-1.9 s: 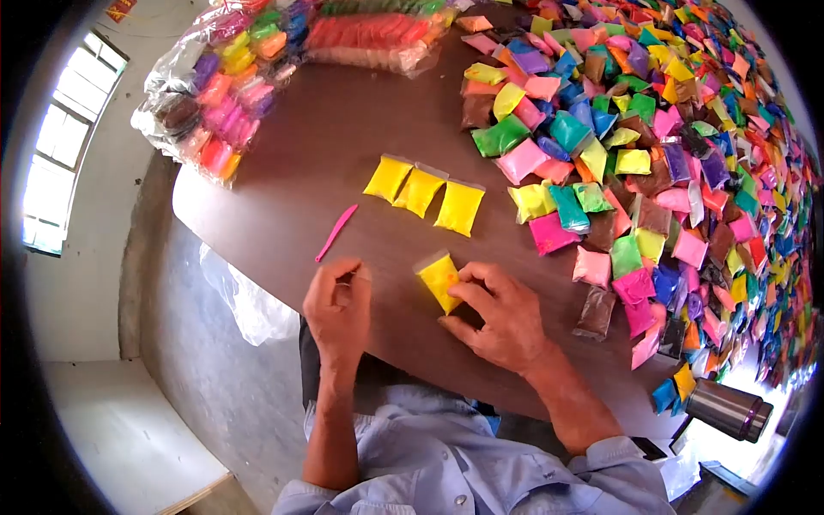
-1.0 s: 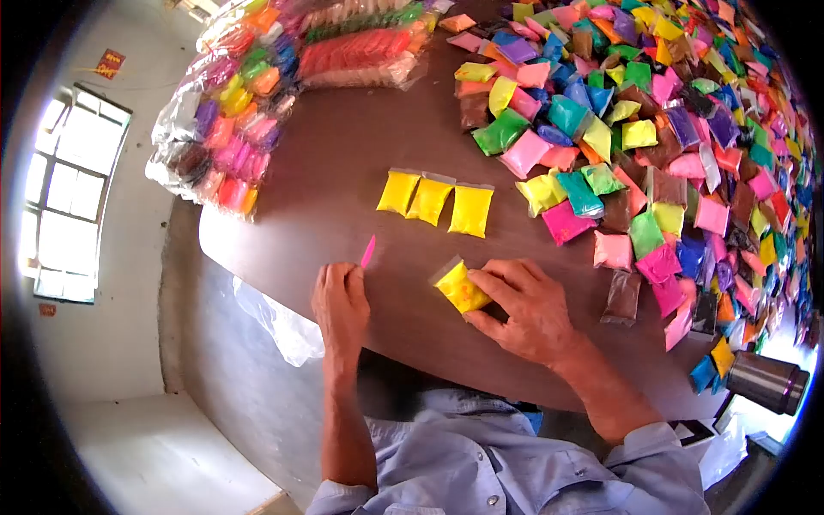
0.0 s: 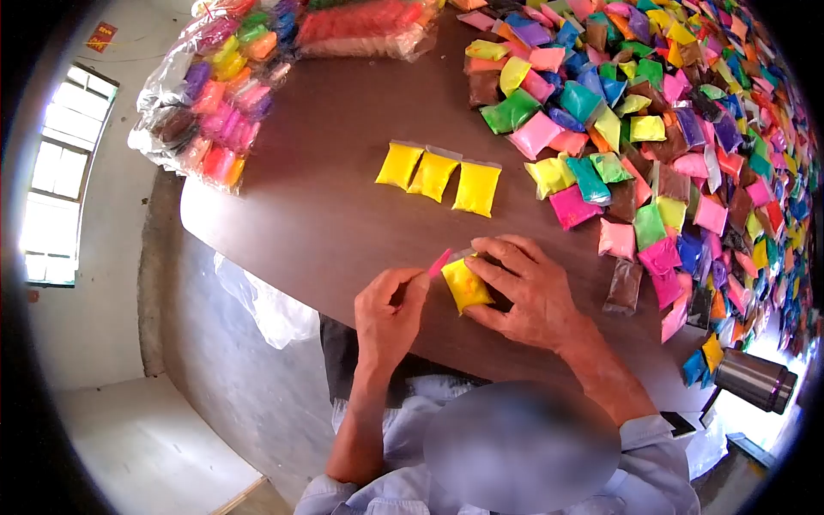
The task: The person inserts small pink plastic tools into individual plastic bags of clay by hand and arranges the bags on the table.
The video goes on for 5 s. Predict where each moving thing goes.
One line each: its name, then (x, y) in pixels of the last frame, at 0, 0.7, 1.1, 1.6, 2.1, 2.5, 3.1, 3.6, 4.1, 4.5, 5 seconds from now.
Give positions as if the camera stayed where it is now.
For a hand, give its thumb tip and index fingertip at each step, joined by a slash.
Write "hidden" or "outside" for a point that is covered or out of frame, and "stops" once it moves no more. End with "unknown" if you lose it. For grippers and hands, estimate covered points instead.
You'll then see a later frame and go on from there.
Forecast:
pink plastic clay knife: (429, 274) (450, 277) (458, 276) (461, 290) (458, 294) (467, 306) (468, 302) (464, 293) (459, 284) (467, 299) (456, 283)
left hand: (423, 278)/(420, 275) (440, 281)/(439, 276) (448, 280)/(449, 273) (449, 294)/(450, 288) (448, 299)/(448, 295) (455, 310)/(456, 304) (456, 305)/(457, 299) (452, 298)/(455, 292) (452, 286)/(452, 279) (455, 304)/(456, 298) (448, 286)/(449, 279)
right hand: (478, 308)/(475, 264) (474, 310)/(480, 243) (475, 310)/(477, 240) (476, 309)/(473, 251) stops

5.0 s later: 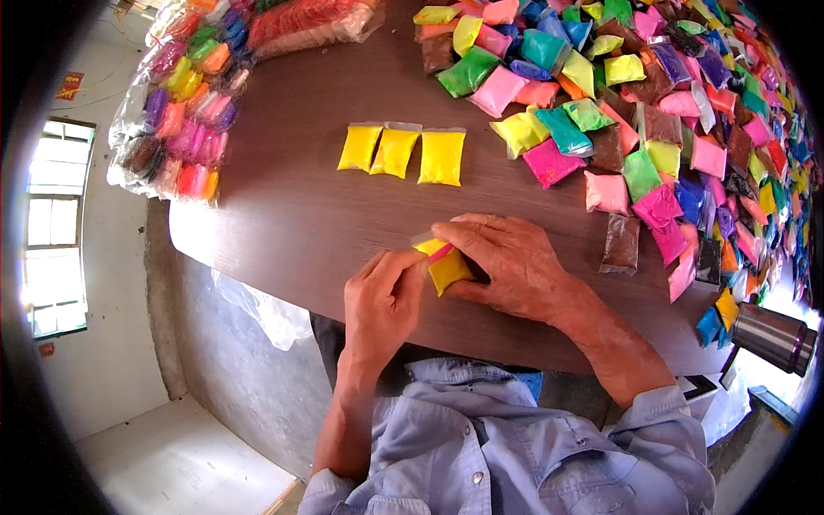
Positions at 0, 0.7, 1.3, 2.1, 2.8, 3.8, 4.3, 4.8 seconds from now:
pink plastic clay knife: (427, 261) (452, 308) (462, 362) (462, 356) (418, 340) (389, 331) (362, 316) (358, 313)
small bag of yellow clay: (444, 263) (444, 265) (443, 268) (443, 268) (443, 268) (483, 212) (501, 378) (459, 384)
left hand: (421, 266)/(420, 258) (445, 313)/(445, 307) (452, 362)/(453, 356) (449, 362)/(454, 359) (411, 346)/(410, 339) (383, 340)/(382, 331) (353, 325)/(358, 319) (349, 319)/(354, 314)
right hand: (457, 287)/(441, 227) (464, 303)/(441, 246) (476, 271)/(471, 256) (475, 368)/(478, 354) (531, 403)/(540, 402) (488, 257)/(482, 229) (523, 391)/(519, 385) (480, 383)/(473, 372)

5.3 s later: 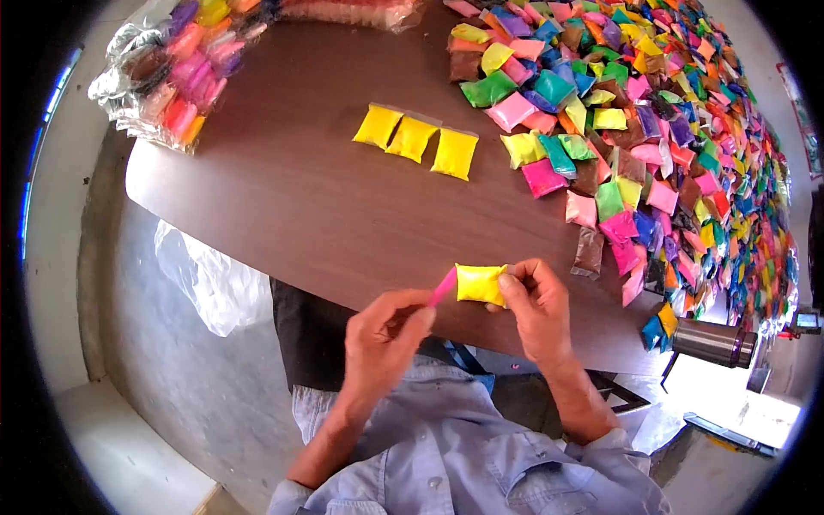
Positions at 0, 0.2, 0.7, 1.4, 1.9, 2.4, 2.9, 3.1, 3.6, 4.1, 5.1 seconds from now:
pink plastic clay knife: (434, 299) (465, 303) (421, 281) (457, 311) (444, 305) (435, 298) (422, 288) (446, 302) (457, 299) (456, 288) (422, 288)
small bag of yellow clay: (483, 285) (479, 287) (466, 299) (464, 297) (462, 296) (462, 297) (462, 297) (461, 298) (460, 297) (463, 299) (481, 278)
left hand: (427, 311)/(425, 295) (457, 311)/(456, 300) (419, 291)/(415, 291) (446, 315)/(442, 316) (438, 312)/(434, 313) (426, 302)/(423, 302) (417, 298)/(414, 299) (435, 306)/(432, 307) (444, 308)/(442, 311) (445, 298)/(441, 300) (415, 296)/(411, 296)
right hand: (504, 277)/(504, 276) (499, 286)/(501, 278) (488, 299)/(488, 292) (491, 297)/(490, 285) (491, 298)/(486, 288) (489, 301)/(486, 290) (488, 303)/(486, 293) (487, 303)/(486, 293) (486, 305)/(487, 294) (487, 306)/(485, 298) (493, 319)/(499, 297)

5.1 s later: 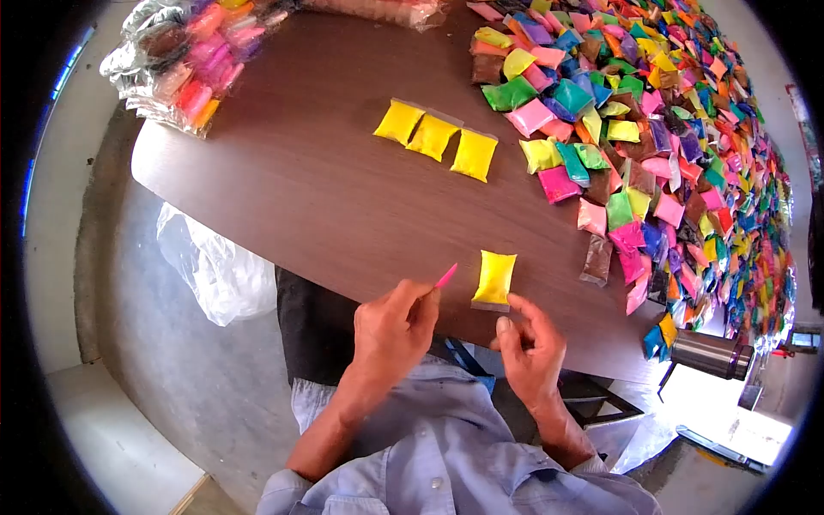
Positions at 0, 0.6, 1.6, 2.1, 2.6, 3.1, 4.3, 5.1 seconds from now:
pink plastic clay knife: (438, 286) (474, 278) (455, 259) (455, 271) (469, 286) (458, 285) (333, 211) (336, 213)
small bag of yellow clay: (494, 279) (494, 275) (485, 277) (484, 280) (487, 275) (489, 275) (471, 355) (486, 285)
left hand: (430, 293)/(427, 294) (467, 283)/(464, 281) (450, 267)/(447, 269) (446, 279)/(442, 283) (457, 291)/(453, 292) (450, 292)/(444, 297) (331, 215)/(326, 220) (335, 220)/(329, 223)
right hand: (505, 320)/(511, 299) (505, 291)/(509, 265) (494, 290)/(507, 262) (483, 293)/(503, 267) (485, 290)/(509, 270) (486, 287)/(508, 268) (480, 366)/(477, 344) (503, 282)/(496, 280)

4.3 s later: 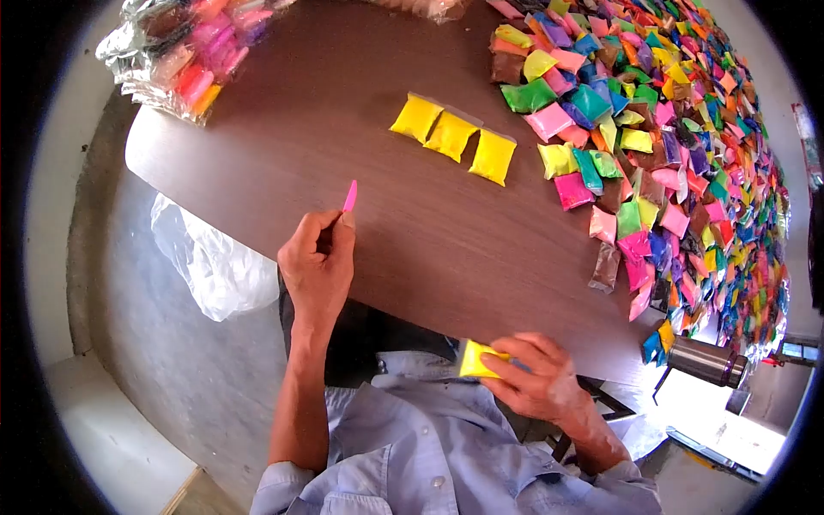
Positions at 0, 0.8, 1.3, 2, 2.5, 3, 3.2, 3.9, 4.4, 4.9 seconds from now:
pink plastic clay knife: (346, 211) (351, 213) (502, 316) (424, 243) (394, 233) stops
small bag of yellow clay: (483, 360) (498, 289) (509, 325) (543, 285) (483, 221) (477, 227) stops
left hand: (344, 215)/(338, 220) (348, 220)/(342, 224) (488, 319)/(484, 317) (419, 252)/(418, 250) (432, 245)/(424, 227) (456, 225)/(450, 237) (461, 227)/(457, 238) (469, 231)/(457, 241) (461, 230)/(449, 235) (453, 216)/(445, 235)
right hand: (492, 371)/(491, 350) (519, 289)/(510, 285) (529, 315)/(522, 308) (568, 280)/(543, 267) (493, 229)/(483, 212) (499, 226)/(491, 220) (503, 222)/(498, 219) (498, 221)/(495, 227) (505, 226)/(501, 223) (499, 233)/(498, 229)

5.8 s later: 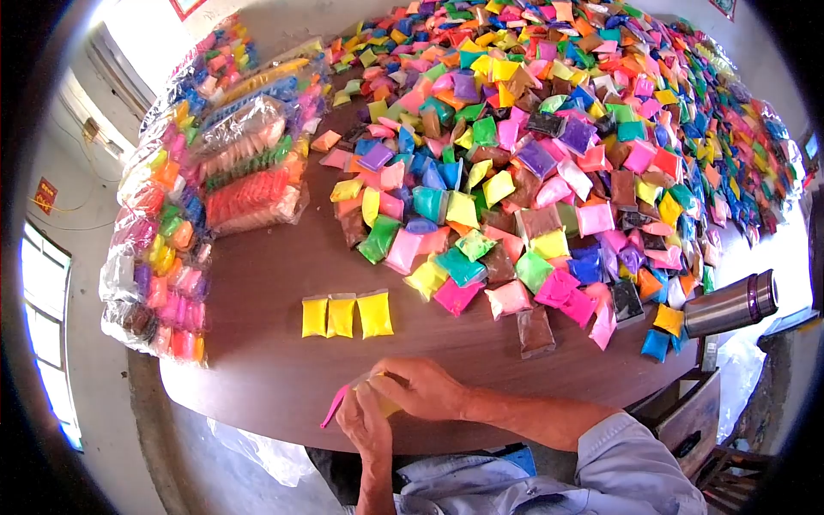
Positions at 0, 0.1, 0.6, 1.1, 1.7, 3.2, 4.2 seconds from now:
small bag of yellow clay: (377, 397) (376, 396) (377, 398) (373, 392) (372, 380) (370, 377) (377, 393)

